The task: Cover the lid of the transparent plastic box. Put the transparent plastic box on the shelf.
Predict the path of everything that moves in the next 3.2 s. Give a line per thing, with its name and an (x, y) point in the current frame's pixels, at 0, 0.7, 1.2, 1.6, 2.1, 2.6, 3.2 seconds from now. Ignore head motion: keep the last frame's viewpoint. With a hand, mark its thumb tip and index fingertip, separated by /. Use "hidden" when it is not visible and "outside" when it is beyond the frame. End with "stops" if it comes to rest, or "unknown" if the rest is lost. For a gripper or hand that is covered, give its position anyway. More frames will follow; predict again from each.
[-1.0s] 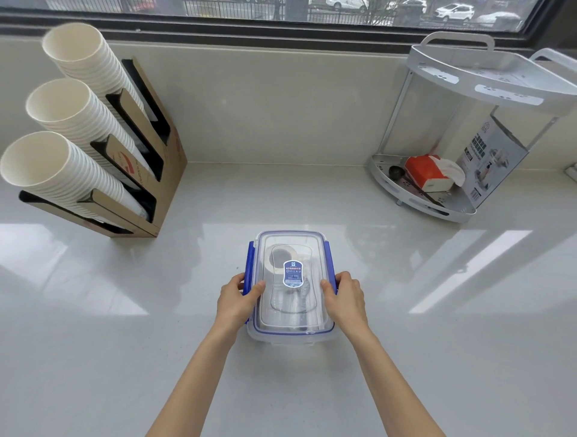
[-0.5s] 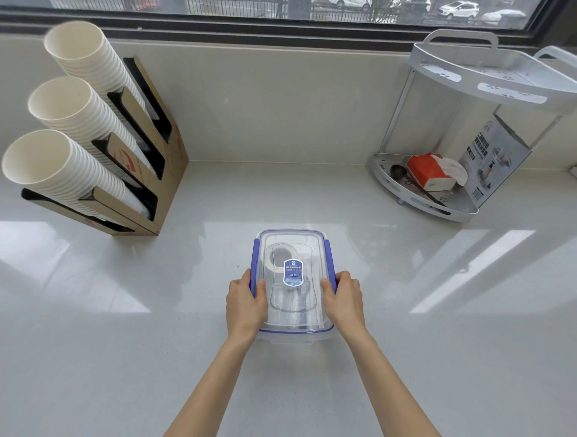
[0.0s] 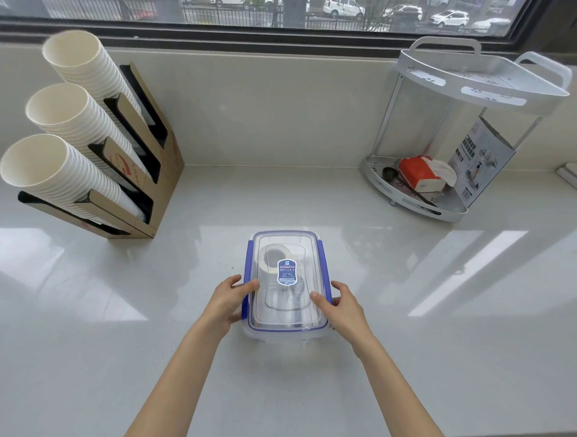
transparent plastic box with blue-latched lid: (287, 285) (354, 207) (451, 98) (491, 37) (500, 25) (491, 48) (486, 53)
left hand: (259, 281)/(248, 275) (319, 199)/(312, 198) (408, 87)/(412, 86) (460, 26)/(456, 27) (478, 22)/(471, 25) (467, 55)/(467, 54) (465, 54)/(462, 62)
right hand: (313, 289)/(327, 279) (392, 204)/(384, 201) (506, 80)/(494, 83) (564, 5)/(545, 15) outside (540, 24)/(536, 27) (539, 24)/(533, 31)

